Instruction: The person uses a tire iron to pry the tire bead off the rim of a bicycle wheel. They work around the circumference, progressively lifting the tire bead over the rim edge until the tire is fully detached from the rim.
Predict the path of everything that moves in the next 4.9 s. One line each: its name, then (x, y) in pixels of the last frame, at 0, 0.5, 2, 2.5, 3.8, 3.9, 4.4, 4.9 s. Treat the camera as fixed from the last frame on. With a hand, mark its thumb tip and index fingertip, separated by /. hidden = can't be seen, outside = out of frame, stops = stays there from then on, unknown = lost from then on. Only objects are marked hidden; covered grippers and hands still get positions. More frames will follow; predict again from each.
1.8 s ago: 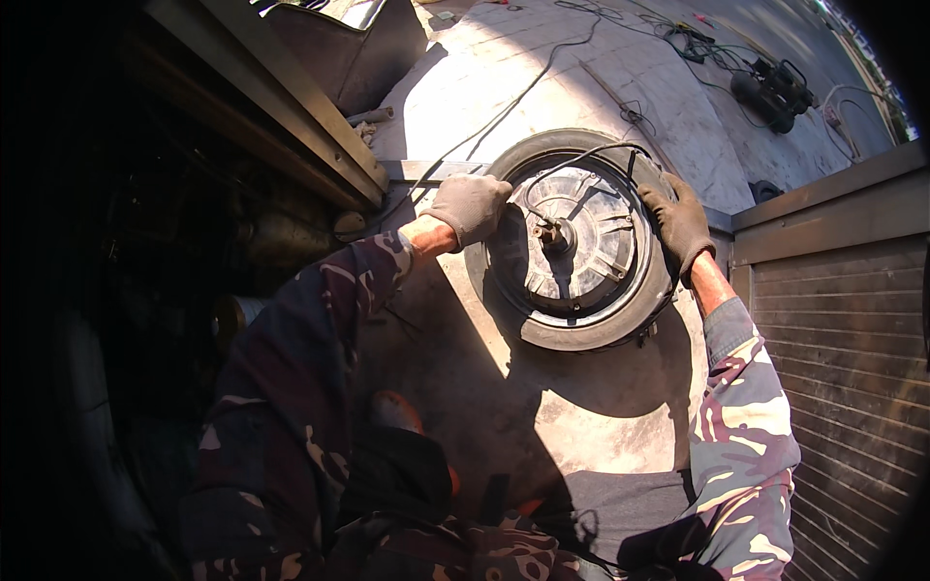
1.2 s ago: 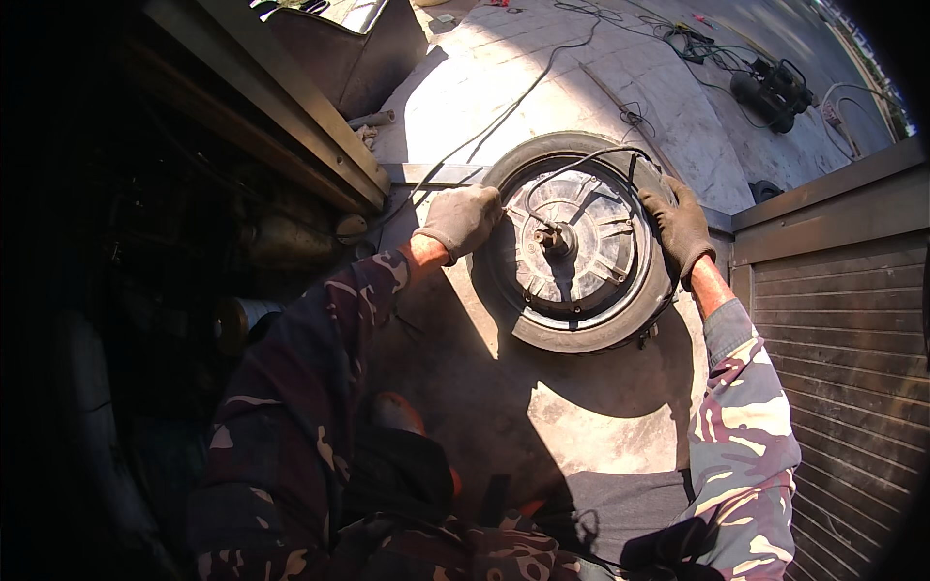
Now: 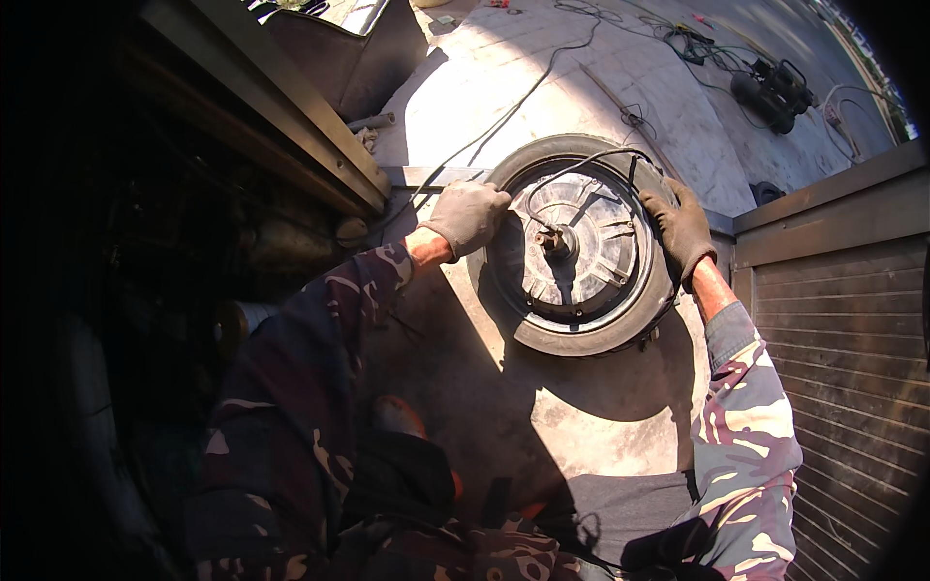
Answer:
small metal tire iron: (510, 209) (502, 210) (513, 215) (510, 215) (465, 247) (473, 237) (494, 220) hidden
left hand: (500, 212)/(493, 211) (496, 212)/(489, 210) (507, 213)/(493, 220) (503, 212)/(495, 220) (463, 250)/(463, 252) (468, 239)/(469, 232) (487, 228)/(489, 218) (487, 227)/(485, 221)
right hand: (644, 196)/(659, 184) (642, 192)/(664, 191) (648, 235)/(667, 214) (647, 229)/(664, 215) (636, 189)/(656, 176) (637, 193)/(663, 176) stops

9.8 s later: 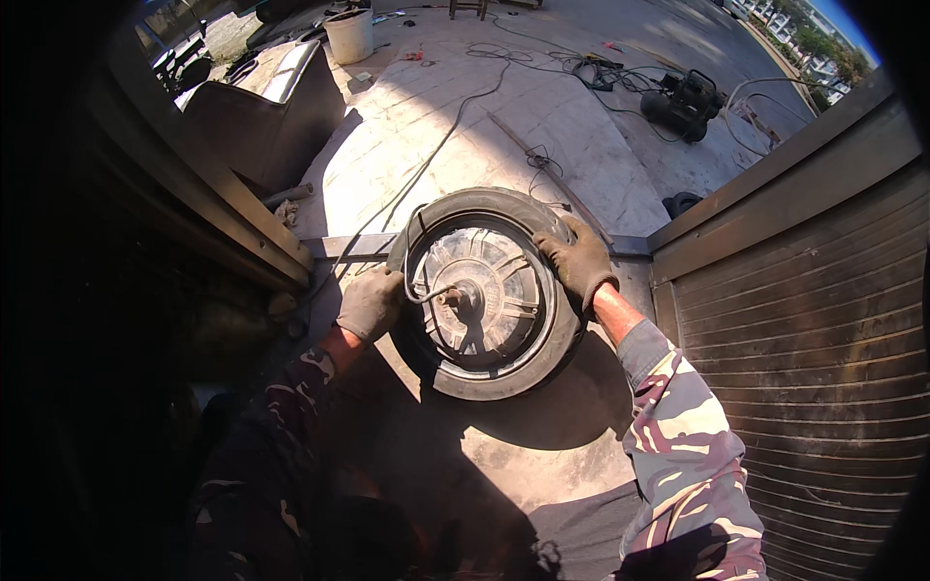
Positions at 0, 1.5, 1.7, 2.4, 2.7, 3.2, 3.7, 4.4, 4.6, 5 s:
left hand: (401, 288)/(396, 287) (410, 275)/(397, 289) (411, 275)/(407, 289) (388, 219)/(402, 224) (341, 181)/(360, 183) (286, 209)/(305, 205) (306, 165)/(328, 165) (579, 175)/(572, 179) (474, 142)/(479, 151) (397, 208)/(399, 217)
right hand: (536, 239)/(565, 220) (539, 231)/(565, 217) (539, 232)/(564, 217) (548, 263)/(585, 243) (546, 266)/(573, 243) (543, 251)/(553, 219) (540, 243)/(552, 216) (568, 290)/(576, 276) (556, 282)/(571, 264) (555, 273)/(567, 253)

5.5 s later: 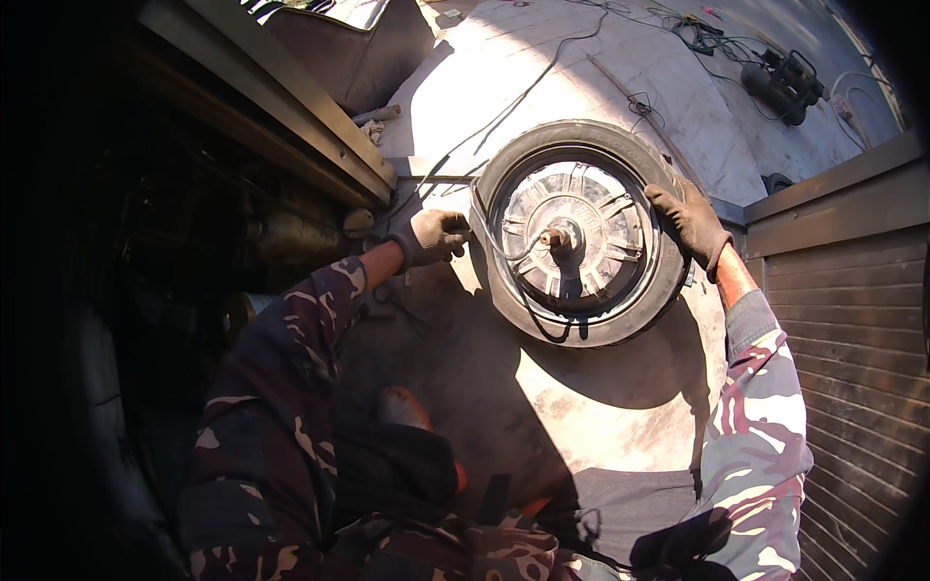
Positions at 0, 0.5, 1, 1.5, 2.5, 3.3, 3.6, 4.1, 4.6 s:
small metal tire iron: (472, 229) (493, 219) (494, 221) (495, 219) (495, 218) (499, 218) (500, 218) (502, 219) hidden
left hand: (470, 230)/(468, 233) (482, 214)/(490, 213) (481, 227)/(498, 223) (483, 224)/(497, 225) (482, 227)/(492, 216) (482, 226)/(490, 217) (481, 225)/(492, 219) (502, 220)/(489, 221) (504, 213)/(501, 231)

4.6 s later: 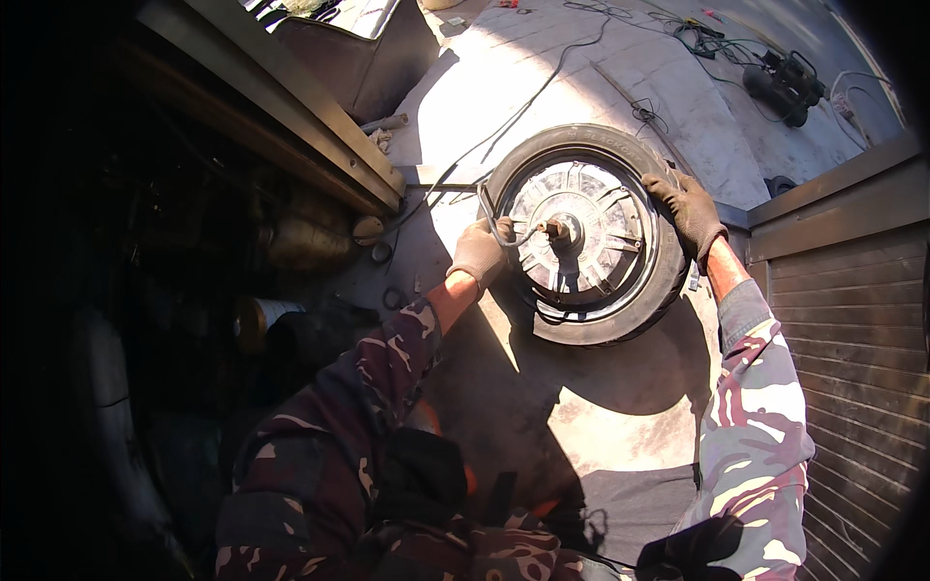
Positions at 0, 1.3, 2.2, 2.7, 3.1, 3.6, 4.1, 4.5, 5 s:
left hand: (508, 218)/(505, 235) (462, 254)/(469, 258) (506, 231)/(499, 226) (508, 230)/(498, 228) (510, 226)/(496, 225) (509, 225)/(491, 228) (509, 218)/(497, 229) (515, 198)/(506, 207) (534, 184)/(526, 178)

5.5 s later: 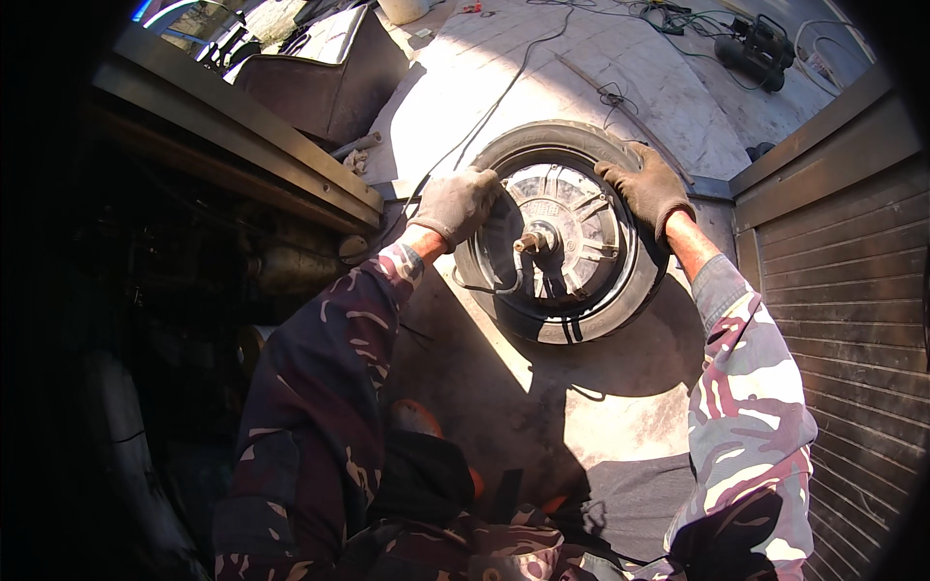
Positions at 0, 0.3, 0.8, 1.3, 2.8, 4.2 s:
small metal tire iron: hidden (509, 186) (504, 186) (504, 183) (548, 172) (551, 178)
left hand: (497, 190)/(491, 187) (492, 191)/(489, 187) (494, 187)/(491, 189) (493, 190)/(489, 189) (535, 180)/(528, 173) (536, 183)/(528, 178)

